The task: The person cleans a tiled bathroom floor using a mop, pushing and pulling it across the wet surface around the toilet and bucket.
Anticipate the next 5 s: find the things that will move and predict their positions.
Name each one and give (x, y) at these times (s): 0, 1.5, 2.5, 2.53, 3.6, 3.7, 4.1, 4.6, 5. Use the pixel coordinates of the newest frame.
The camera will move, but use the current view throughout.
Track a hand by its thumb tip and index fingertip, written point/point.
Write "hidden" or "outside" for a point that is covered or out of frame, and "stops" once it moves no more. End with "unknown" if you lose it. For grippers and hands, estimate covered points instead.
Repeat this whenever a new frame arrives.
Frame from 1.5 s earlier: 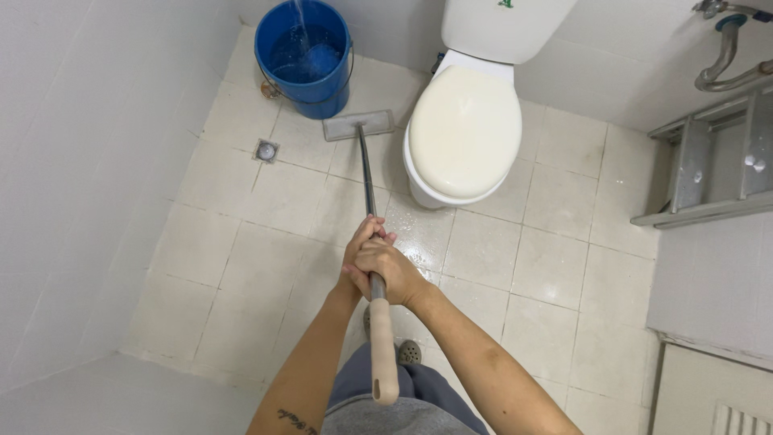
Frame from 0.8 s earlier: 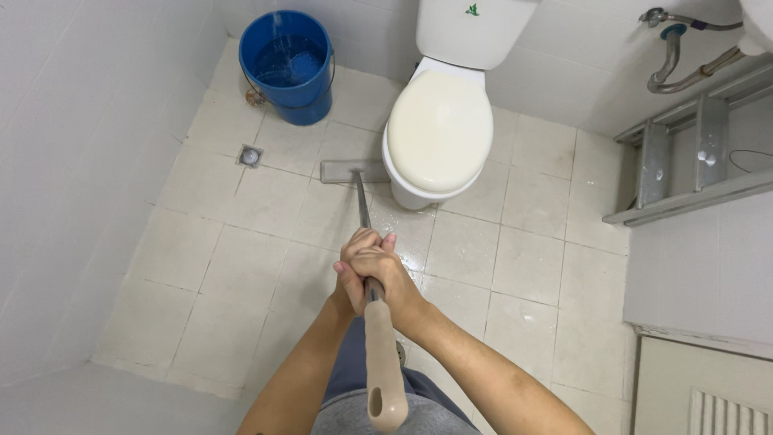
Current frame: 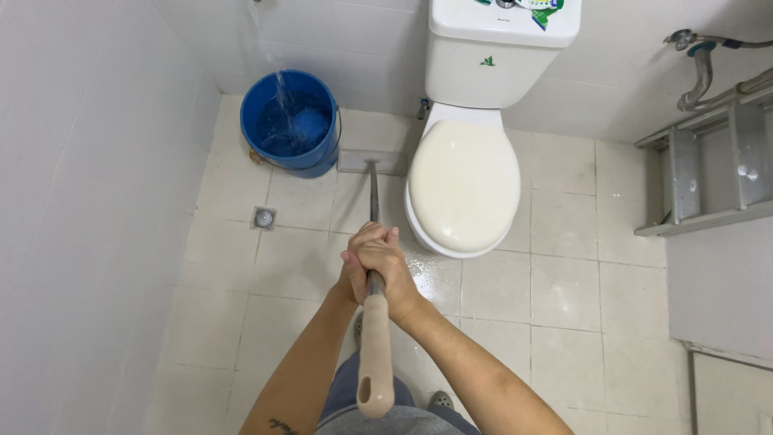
flat mop with beige grip: (374, 214) (384, 256) (394, 189) (395, 185) (419, 202) (420, 218) (421, 316) outside outside
left hand: (393, 238)/(377, 251) (413, 285)/(390, 298) (415, 210)/(398, 231) (416, 207)/(402, 225) (447, 223)/(428, 237) (448, 238)/(430, 253) (451, 328)/(436, 340) outside outside
right hand: (347, 253)/(361, 275) (358, 299)/(371, 325) (358, 229)/(377, 253) (359, 225)/(377, 248) (405, 241)/(424, 260) (408, 259)/(427, 278) (419, 369)/(439, 387) outside outside

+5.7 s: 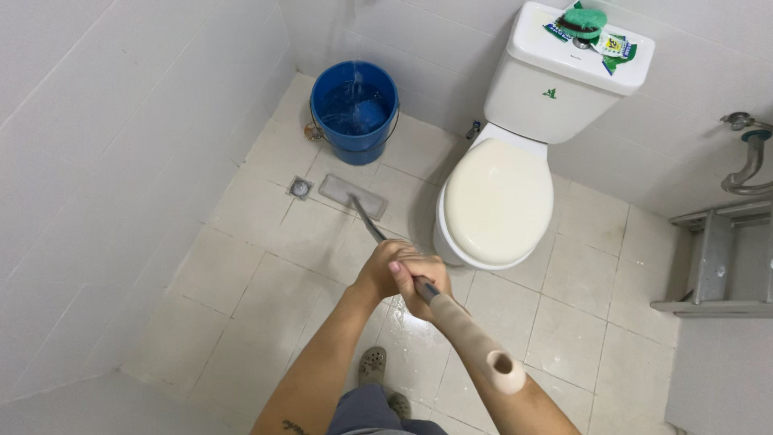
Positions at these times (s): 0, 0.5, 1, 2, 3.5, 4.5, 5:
flat mop with beige grip: (378, 236) (382, 216) (455, 277) (399, 207) (468, 379) (319, 285) (367, 301)
left hand: (425, 268)/(411, 269) (413, 246)/(398, 249) (492, 287)/(480, 296) (440, 220)/(426, 231) (498, 354)/(486, 363) (356, 343)/(341, 340) (403, 343)/(387, 338)
right hand: (392, 261)/(404, 281) (387, 249)/(394, 267) (499, 317)/(509, 332) (423, 247)/(442, 259) outside/(527, 419) (340, 297)/(337, 292) (394, 315)/(387, 314)

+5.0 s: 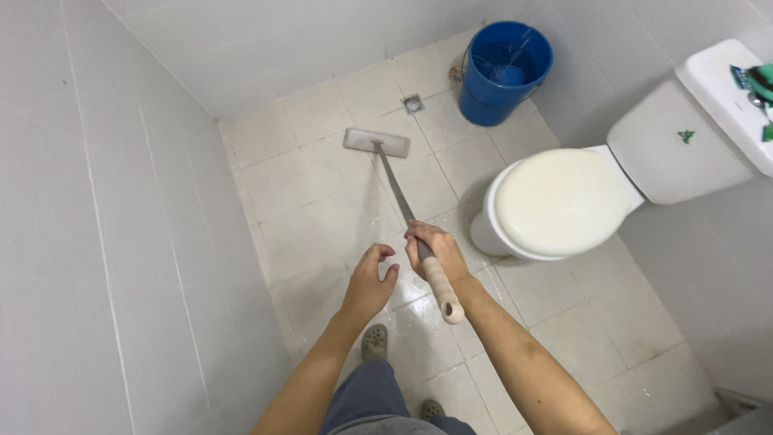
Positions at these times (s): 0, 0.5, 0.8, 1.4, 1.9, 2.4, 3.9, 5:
flat mop with beige grip: (407, 214) (440, 300) (455, 337) (411, 254) (369, 150) (372, 168) (341, 203) (365, 250)
left hand: (397, 267)/(391, 253) (469, 327)/(459, 326) (489, 369)/(486, 362) (449, 300)/(458, 272) (374, 212)/(364, 181) (373, 216)/(362, 192) (381, 240)/(379, 227) (402, 288)/(394, 272)
right hand: (412, 242)/(408, 238) (465, 360)/(462, 353) (483, 434)/(484, 412) (459, 291)/(454, 313) (360, 175)/(377, 181) (365, 193)/(383, 201) (361, 249)/(369, 258) (379, 306)/(387, 304)

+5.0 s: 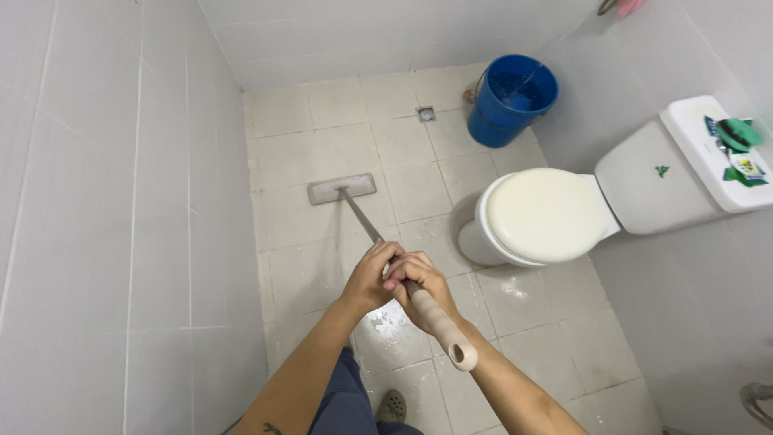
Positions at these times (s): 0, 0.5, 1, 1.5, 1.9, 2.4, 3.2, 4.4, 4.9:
flat mop with beige grip: (374, 234) (368, 258) (327, 184) (299, 143) (323, 157) (394, 295) (456, 414) outside outside
left hand: (404, 275)/(399, 259) (419, 294)/(410, 289) (377, 208)/(364, 215) (330, 170)/(320, 174) (352, 189)/(340, 190) (423, 328)/(411, 323) outside outside outside
right hand: (383, 286)/(391, 284) (392, 296)/(408, 316) (348, 200)/(360, 217) (294, 174)/(310, 182) (314, 196)/(333, 205) (393, 348)/(399, 362) outside outside outside

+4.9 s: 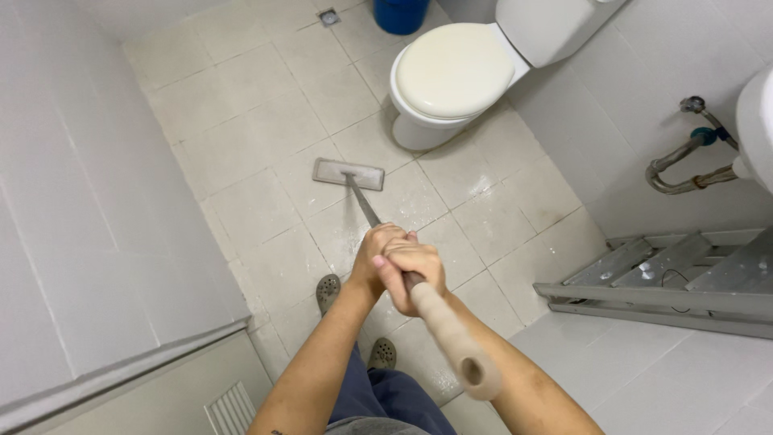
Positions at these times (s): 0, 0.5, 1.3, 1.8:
flat mop with beige grip: (373, 219) (323, 188) (285, 153) (299, 120)
left hand: (415, 236)/(398, 254) (368, 204)/(356, 219) (324, 177)/(311, 183) (353, 139)/(341, 150)
right hand: (382, 257)/(395, 277) (335, 217)/(350, 235) (287, 205)/(310, 209) (315, 135)/(341, 147)

